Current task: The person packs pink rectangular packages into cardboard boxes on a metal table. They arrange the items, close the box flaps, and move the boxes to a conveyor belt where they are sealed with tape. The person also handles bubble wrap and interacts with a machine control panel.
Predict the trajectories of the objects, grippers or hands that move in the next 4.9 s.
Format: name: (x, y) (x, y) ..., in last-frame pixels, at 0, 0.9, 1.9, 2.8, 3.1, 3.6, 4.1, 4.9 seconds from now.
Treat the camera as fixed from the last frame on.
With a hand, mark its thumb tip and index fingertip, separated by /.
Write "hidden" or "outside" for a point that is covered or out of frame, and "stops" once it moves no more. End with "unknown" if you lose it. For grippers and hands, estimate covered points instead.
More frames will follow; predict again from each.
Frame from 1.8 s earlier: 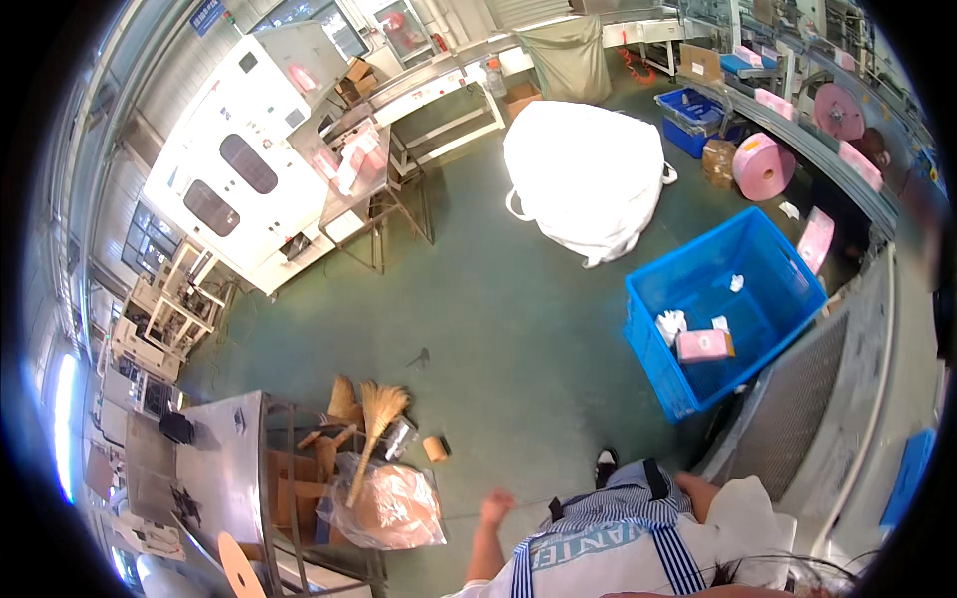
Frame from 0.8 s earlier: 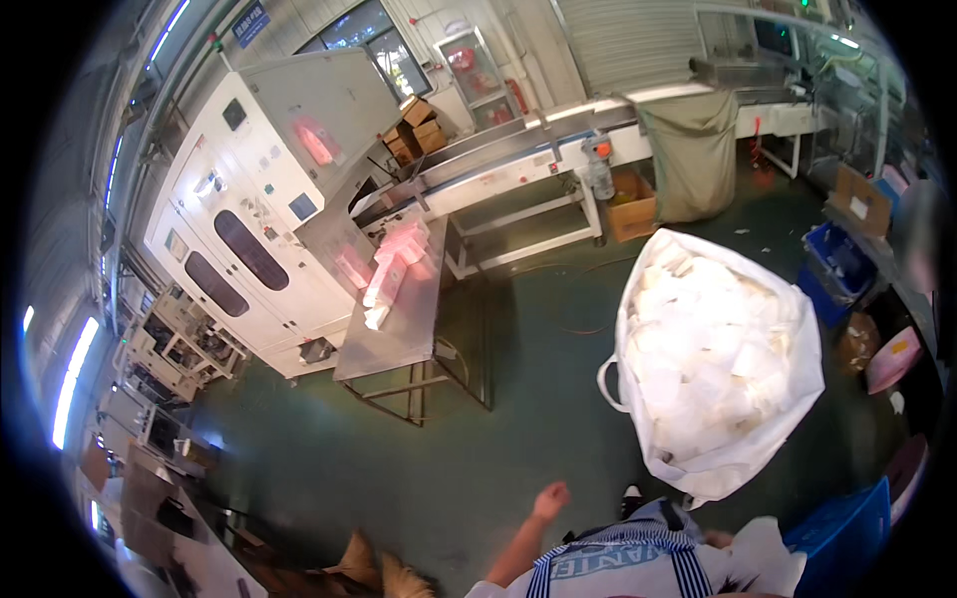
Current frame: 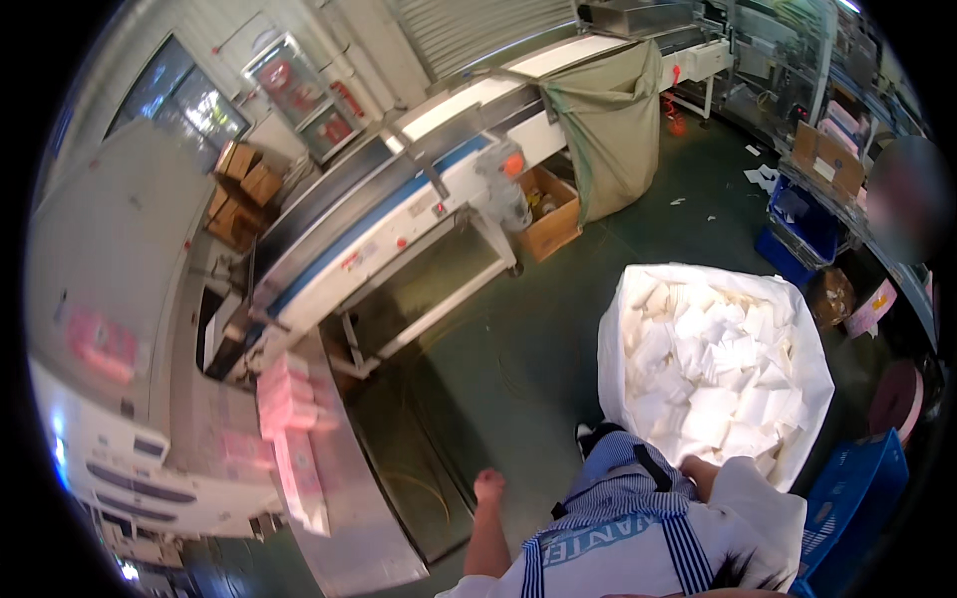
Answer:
left hand: (507, 474)/(507, 471) (555, 259)/(557, 259) (669, 155)/(669, 159) (701, 32)/(700, 29) outside outside (706, 27)/(707, 27) (704, 29)/(703, 30)
right hand: (680, 476)/(687, 475) (678, 293)/(681, 297) (737, 132)/(737, 134) (756, 108)/(755, 111) (747, 98)/(747, 101) (762, 119)/(762, 122) (745, 88)/(745, 91) (753, 119)/(752, 122)

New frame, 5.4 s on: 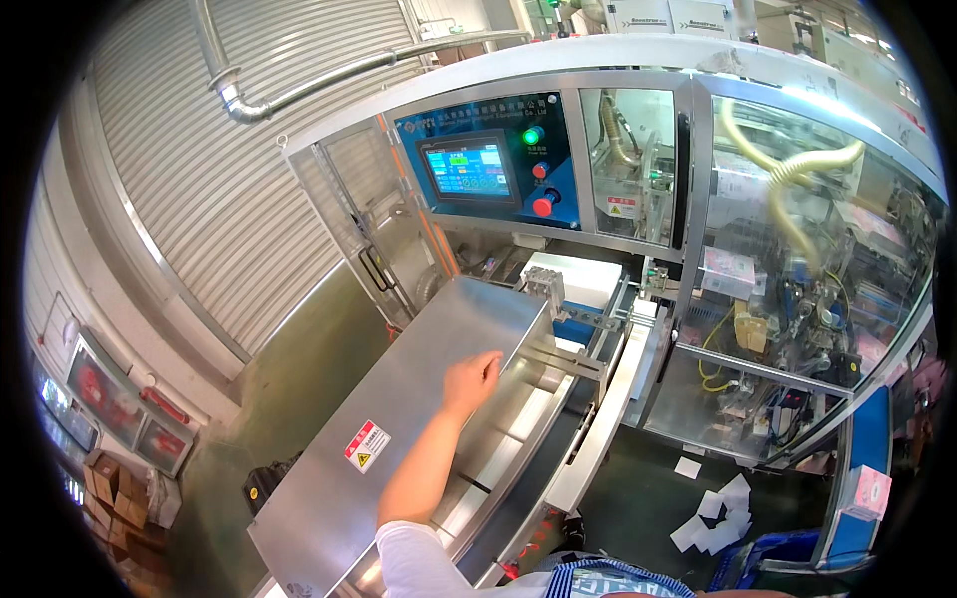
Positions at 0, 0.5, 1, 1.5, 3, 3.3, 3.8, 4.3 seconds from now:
right hand: (681, 548)/(679, 551) (647, 561)/(647, 559) (647, 597)/outside (642, 578)/(640, 577) stops

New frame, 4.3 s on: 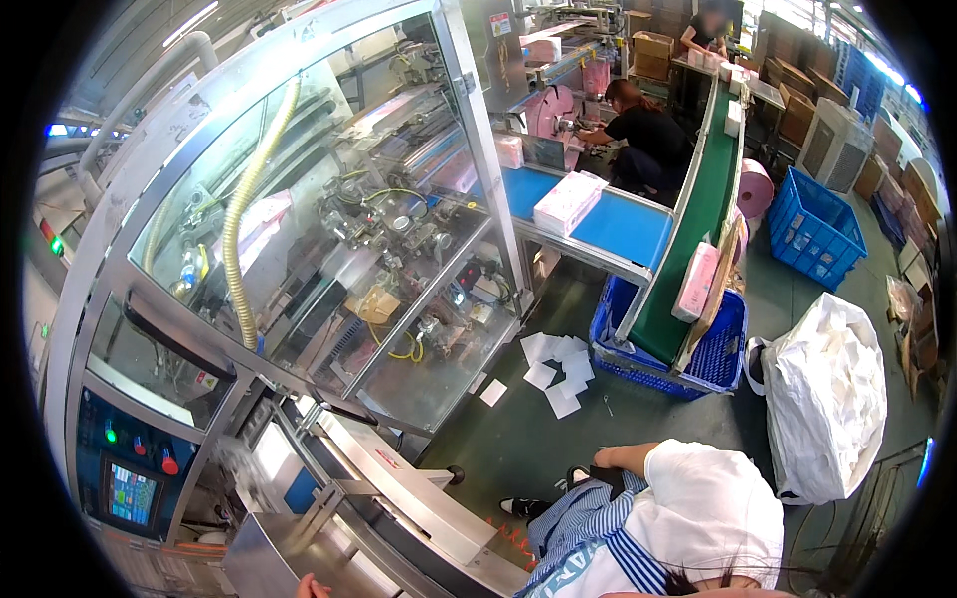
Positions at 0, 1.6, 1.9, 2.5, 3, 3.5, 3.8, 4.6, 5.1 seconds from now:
left hand: (315, 580)/(309, 573) (157, 509)/(160, 506) (158, 508)/(161, 507) (296, 388)/(280, 361) (617, 431)/(615, 415) (761, 381)/(754, 378) (868, 396)/(867, 395) (902, 437)/(900, 436) (891, 411)/(886, 412)
right hand: (597, 471)/(598, 468) (533, 441)/(540, 436) (554, 440)/(562, 436) (582, 468)/(580, 466) (706, 531)/(703, 534) (726, 559)/(724, 557) (696, 575)/(693, 574) (840, 557)/(836, 561) (904, 449)/(903, 450)

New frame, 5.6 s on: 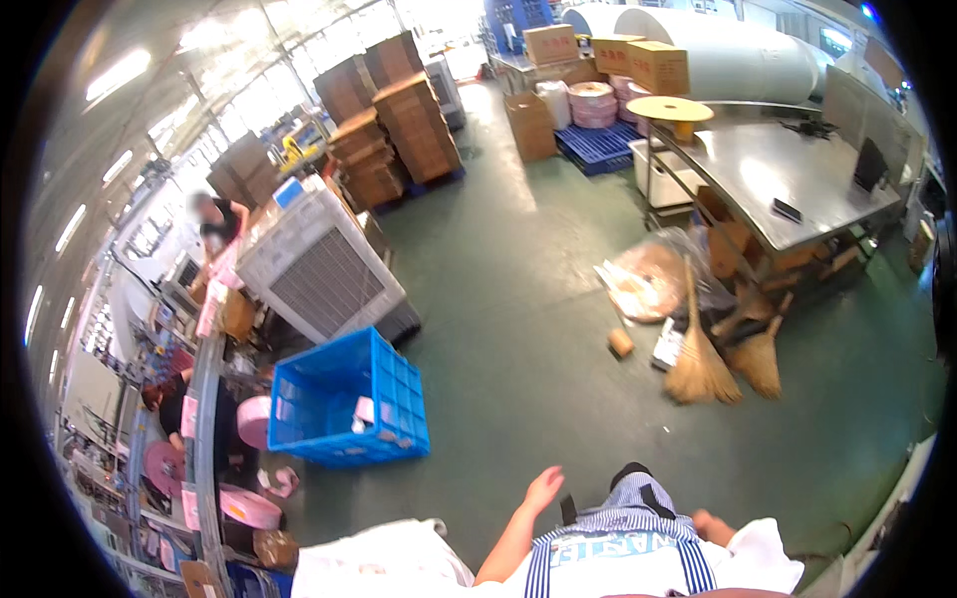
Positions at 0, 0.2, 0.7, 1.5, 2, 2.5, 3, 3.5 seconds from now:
left hand: (560, 478)/(558, 469) (509, 361)/(509, 356) (466, 401)/(466, 408) (379, 254)/(381, 259) (328, 177)/(328, 178) (294, 205)/(293, 208) (266, 247)/(272, 253) (263, 244)/(264, 248)
right hand: (685, 527)/(687, 529) (658, 477)/(661, 481) (545, 235)/(542, 237) (431, 186)/(430, 189) (409, 199)/(412, 200) (327, 191)/(329, 192) (278, 199)/(279, 197) (280, 195)/(281, 195)

